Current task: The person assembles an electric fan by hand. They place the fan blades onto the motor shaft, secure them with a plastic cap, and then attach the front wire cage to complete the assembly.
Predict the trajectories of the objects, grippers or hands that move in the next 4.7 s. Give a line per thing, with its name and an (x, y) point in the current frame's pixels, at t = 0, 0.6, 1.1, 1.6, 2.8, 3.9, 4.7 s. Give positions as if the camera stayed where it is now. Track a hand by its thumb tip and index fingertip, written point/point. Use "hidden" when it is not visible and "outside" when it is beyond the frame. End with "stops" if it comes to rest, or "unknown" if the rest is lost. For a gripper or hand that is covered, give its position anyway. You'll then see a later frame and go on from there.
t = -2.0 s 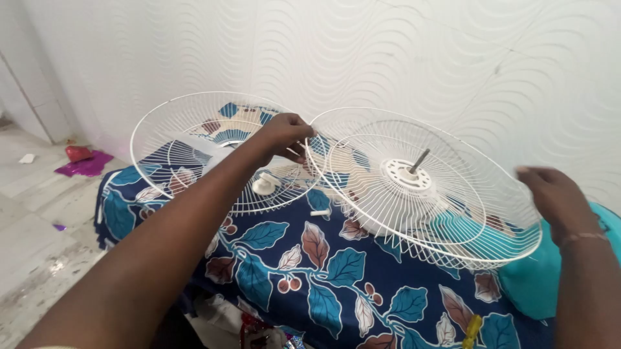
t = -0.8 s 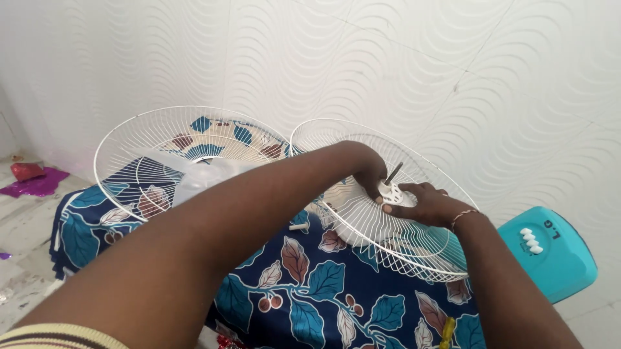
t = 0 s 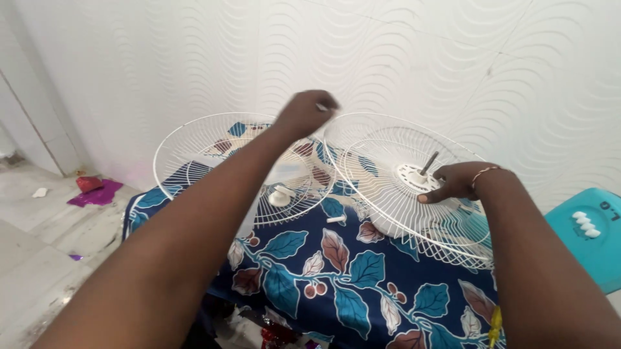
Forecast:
white plastic locking ring nut: (286, 191) (289, 172) (291, 156) (370, 98) (434, 171) (428, 171) (427, 171)
left hand: (334, 117)/(335, 113) (280, 192)/(288, 186) (288, 150)/(287, 145) (362, 97)/(362, 88) (423, 177)/(427, 160) (421, 172)/(421, 155) (416, 173)/(410, 152)
right hand: (422, 203)/(440, 176) (420, 202)/(440, 175) (418, 202)/(441, 175) (418, 205)/(441, 176) (417, 205)/(441, 178) (418, 201)/(439, 162) (420, 191)/(437, 161)

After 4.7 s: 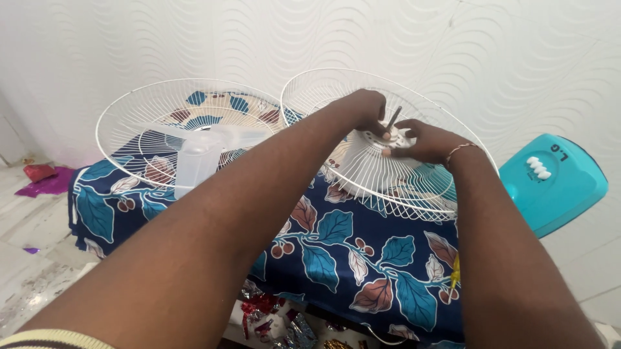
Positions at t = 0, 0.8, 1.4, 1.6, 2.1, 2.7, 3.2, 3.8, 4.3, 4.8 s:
left hand: (383, 139)/(376, 119) (378, 138)/(371, 128) (381, 139)/(380, 122) (376, 140)/(372, 124) (378, 134)/(378, 121) (369, 123)/(372, 121) (369, 131)/(380, 119) (373, 138)/(371, 118) (372, 134)/(372, 122) (377, 131)/(373, 121)
right hand: (385, 155)/(402, 125) (395, 148)/(400, 126) (387, 142)/(395, 121) (389, 141)/(398, 125) (388, 142)/(400, 122) (384, 142)/(399, 126) (380, 141)/(402, 129) (380, 143)/(400, 125) (387, 140)/(404, 126) (384, 139)/(402, 127)

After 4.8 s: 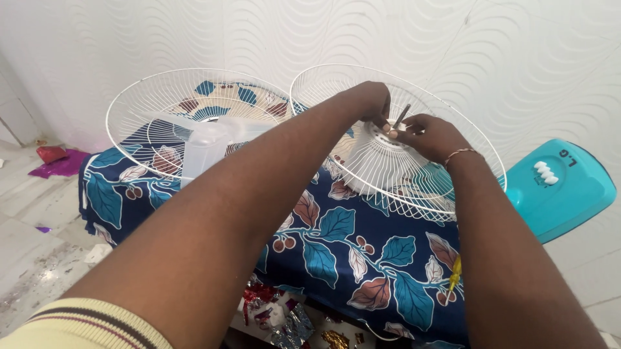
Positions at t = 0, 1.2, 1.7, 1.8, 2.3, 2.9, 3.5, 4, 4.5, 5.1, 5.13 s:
left hand: (383, 130)/(380, 120) (391, 139)/(396, 120) (386, 140)/(388, 123) (386, 138)/(385, 127) (380, 126)/(392, 122) (379, 126)/(387, 112) (379, 130)/(386, 114) (384, 132)/(385, 112) stops
right hand: (390, 138)/(409, 127) (392, 147)/(413, 143) (398, 146)/(404, 122) (399, 144)/(403, 124) (397, 141)/(407, 127) (390, 150)/(410, 143) (394, 154)/(411, 140) (394, 152)/(414, 135) (393, 151)/(411, 130) (393, 152)/(411, 139) (393, 151)/(411, 139)

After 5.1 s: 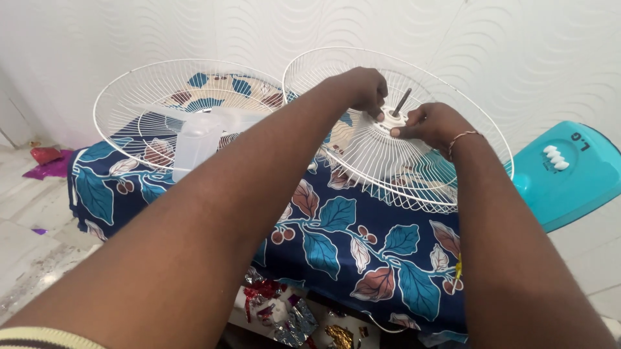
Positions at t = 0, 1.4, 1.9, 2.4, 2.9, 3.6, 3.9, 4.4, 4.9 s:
left hand: (380, 117)/(379, 97) (387, 115)/(379, 97) (378, 113)/(381, 98) (379, 107)/(383, 101) (398, 129)/(374, 103) (377, 127)/(377, 112) (377, 122)/(377, 113) stops

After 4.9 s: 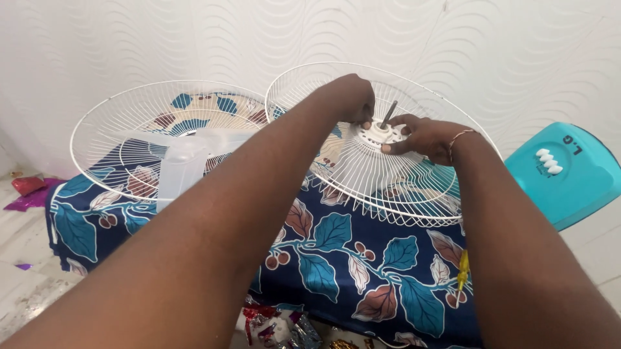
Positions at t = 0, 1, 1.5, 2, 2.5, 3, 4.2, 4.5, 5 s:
left hand: (362, 127)/(366, 116) (373, 138)/(379, 86) (369, 131)/(363, 121) (364, 124)/(364, 118) (365, 123)/(365, 119) (363, 122)/(362, 121) (215, 128)/(215, 113) (211, 163)/(196, 148) (173, 166)/(199, 144)
right hand: (382, 152)/(395, 122) (383, 147)/(395, 127) (384, 144)/(394, 135) (383, 144)/(396, 115) (382, 144)/(391, 116) (384, 146)/(389, 121) (240, 77)/(236, 68) (205, 156)/(203, 149) (236, 186)/(238, 167)

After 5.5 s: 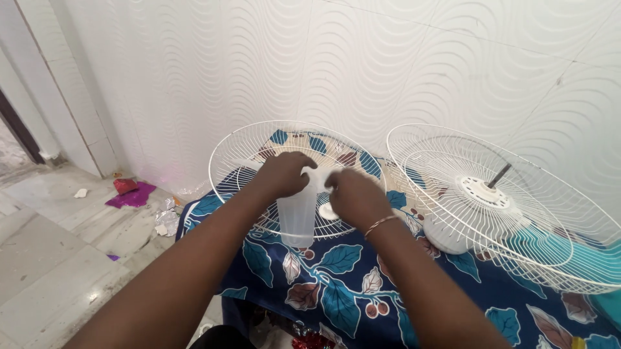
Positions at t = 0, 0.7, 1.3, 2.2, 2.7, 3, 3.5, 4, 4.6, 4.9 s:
left hand: (302, 178)/(311, 168) (396, 127)/(407, 119) (457, 200)/(458, 185) (456, 206)/(466, 187) (460, 208)/(460, 190) (464, 199)/(457, 186) (476, 202)/(457, 186) (485, 206)/(457, 185) (476, 206)/(463, 180) (449, 152)/(443, 142)
right hand: (334, 190)/(328, 184) (481, 189)/(496, 156) (482, 200)/(486, 183) (487, 205)/(485, 184) (481, 203)/(489, 189) (482, 201)/(494, 190) (481, 200)/(496, 191) (478, 201)/(497, 197) (489, 195)/(509, 187) (484, 123)/(502, 122)

